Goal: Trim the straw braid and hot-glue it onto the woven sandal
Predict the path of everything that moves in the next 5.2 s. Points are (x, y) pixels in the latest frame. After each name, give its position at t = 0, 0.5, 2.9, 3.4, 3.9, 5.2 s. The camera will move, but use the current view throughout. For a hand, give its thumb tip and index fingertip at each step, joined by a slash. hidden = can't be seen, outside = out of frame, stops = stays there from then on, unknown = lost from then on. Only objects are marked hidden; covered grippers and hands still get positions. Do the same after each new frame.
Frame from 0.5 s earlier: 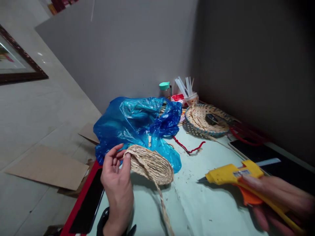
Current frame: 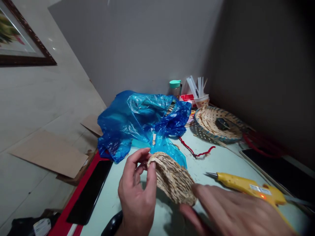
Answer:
woven straw sandal with braid tail: (171, 178) (172, 179) (178, 188) (172, 188) (163, 176) (182, 187)
left hand: (151, 160)/(148, 150) (158, 168)/(158, 157) (168, 175)/(172, 168) (154, 158)/(150, 152) (140, 148)/(137, 146) (169, 176)/(168, 164)

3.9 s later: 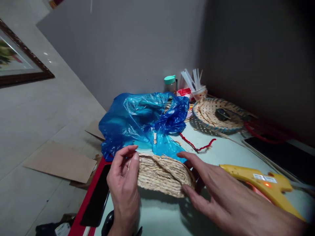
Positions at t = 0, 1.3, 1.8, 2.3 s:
woven straw sandal with braid tail: (162, 175) (181, 184) (183, 188) (183, 186)
left hand: (137, 150)/(135, 148) (169, 174)/(167, 162) (169, 176)/(172, 169) (170, 179)/(176, 173)
right hand: (186, 182)/(175, 157) (193, 168)/(192, 182) (189, 169)/(189, 180) (192, 167)/(191, 179)

